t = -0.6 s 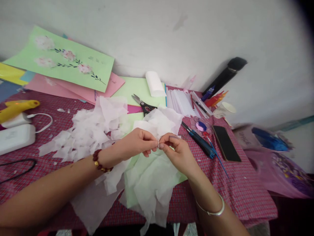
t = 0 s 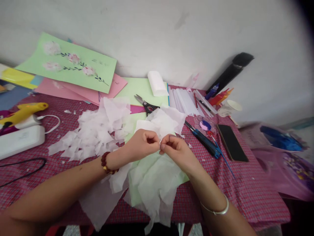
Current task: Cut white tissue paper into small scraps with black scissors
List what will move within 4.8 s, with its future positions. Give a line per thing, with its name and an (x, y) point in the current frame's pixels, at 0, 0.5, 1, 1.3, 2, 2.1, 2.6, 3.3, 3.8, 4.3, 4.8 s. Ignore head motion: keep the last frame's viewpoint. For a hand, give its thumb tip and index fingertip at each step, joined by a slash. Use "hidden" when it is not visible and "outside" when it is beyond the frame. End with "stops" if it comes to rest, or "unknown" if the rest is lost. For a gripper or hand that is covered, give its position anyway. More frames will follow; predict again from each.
left hand: (157, 146)/(155, 150) (156, 147)/(156, 152) (157, 150)/(157, 154) (157, 149)/(158, 153) (158, 150)/(158, 154) (158, 150)/(158, 153) (158, 152)/(157, 155) (159, 151)/(157, 155) stops
right hand: (160, 146)/(162, 148) (163, 149)/(164, 151) (163, 150)/(165, 151) (164, 149)/(165, 151) (163, 151)/(165, 152) (163, 150)/(164, 151) (165, 152)/(166, 153) (163, 150)/(166, 150) stops

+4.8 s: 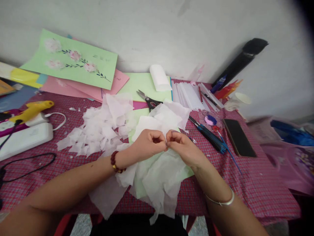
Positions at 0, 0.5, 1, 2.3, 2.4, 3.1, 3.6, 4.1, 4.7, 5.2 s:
white tissue paper sheet: (167, 144) (166, 141) (166, 136) hidden hidden hidden hidden hidden hidden outside
left hand: (163, 146)/(163, 150) (162, 143)/(163, 147) (160, 142)/(176, 124) unknown

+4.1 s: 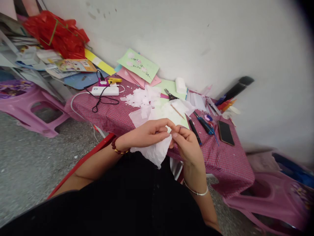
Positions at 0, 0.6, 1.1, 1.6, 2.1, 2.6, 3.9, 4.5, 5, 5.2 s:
white tissue paper sheet: (156, 151) (163, 145) (161, 146) (163, 149) (159, 151) (161, 150) (162, 150) (160, 148) (160, 151) (159, 151)
left hand: (170, 135)/(176, 133) (166, 134)/(167, 140) (163, 135)/(164, 139) (163, 137)/(164, 142) stops
right hand: (171, 133)/(172, 138) (169, 130)/(169, 136) (166, 133)/(165, 138) (166, 134)/(169, 140) (166, 134)/(166, 139) (164, 137)/(168, 140) (167, 140)/(167, 143) stops

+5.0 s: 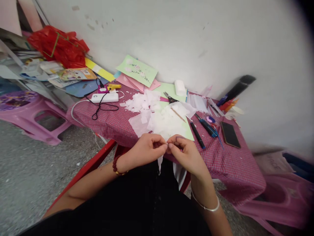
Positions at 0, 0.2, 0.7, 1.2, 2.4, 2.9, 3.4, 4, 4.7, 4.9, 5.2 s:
white tissue paper sheet: (160, 159) (159, 159) (159, 158) (159, 155) (162, 147) (161, 148) (163, 142) (163, 155) (168, 155) stops
left hand: (166, 147)/(167, 151) (164, 146)/(165, 151) (166, 142)/(165, 145) (164, 142)/(164, 146) (162, 144)/(163, 148) (162, 145)/(164, 148) (160, 144)/(162, 148) (165, 163)/(162, 166) (168, 171)/(167, 173) (168, 171)/(168, 173) (170, 171)/(170, 171)
right hand: (168, 145)/(167, 149) (167, 145)/(166, 150) (169, 142)/(165, 146) (168, 143)/(164, 145) (168, 144)/(169, 146) (167, 145)/(167, 146) (166, 145)/(167, 145) (161, 161)/(163, 163) (172, 172)/(174, 174) stops

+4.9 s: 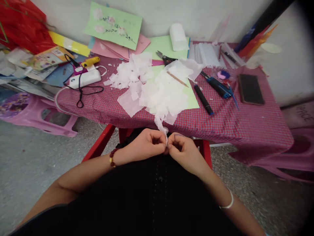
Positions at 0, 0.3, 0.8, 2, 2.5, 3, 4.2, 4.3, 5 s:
white tissue paper sheet: (163, 131) (164, 132) (164, 134) (174, 135) (165, 130) (169, 139) (173, 138) (172, 139) (172, 130)
left hand: (164, 148)/(164, 151) (165, 149)/(165, 149) (164, 146)/(163, 146) (150, 150)/(154, 145) (164, 114)/(152, 121) (159, 131)/(150, 133) (171, 117)/(168, 127) (177, 121)/(167, 128) (163, 126)/(149, 135)
right hand: (169, 147)/(171, 150) (168, 147)/(171, 150) (166, 144)/(169, 147) (184, 129)/(187, 134) (178, 131)/(183, 138) (183, 124)/(184, 127) (186, 123)/(185, 127) (185, 125)/(183, 129) (193, 122)/(195, 126)

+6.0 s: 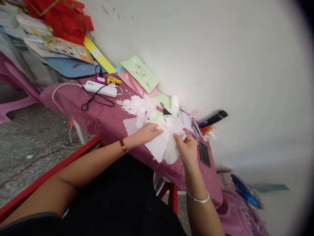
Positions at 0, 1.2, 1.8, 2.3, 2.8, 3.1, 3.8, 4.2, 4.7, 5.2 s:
white tissue paper sheet: (162, 141) (131, 113) (156, 138) (164, 167) (171, 163) (169, 170) (164, 174) (169, 168) (164, 171) (165, 176)
thin white tissue paper layer: (174, 136) (165, 126) (160, 127) stops
left hand: (164, 132)/(156, 137) (128, 108)/(132, 109) (155, 141)/(161, 130) (167, 144)/(170, 140) (170, 146)/(173, 144) (179, 157)/(171, 166) (174, 155)/(168, 162) (170, 162)/(167, 161) (168, 162)/(166, 161) (170, 157)/(166, 157)
right hand: (174, 135)/(175, 139) (170, 115)/(171, 114) (159, 128)/(157, 130) (169, 147)/(172, 161) (178, 154)/(176, 155) (179, 156)/(176, 157) (174, 157)/(170, 157) (175, 158)/(173, 159) (175, 159)/(172, 159) (171, 159)/(167, 158)

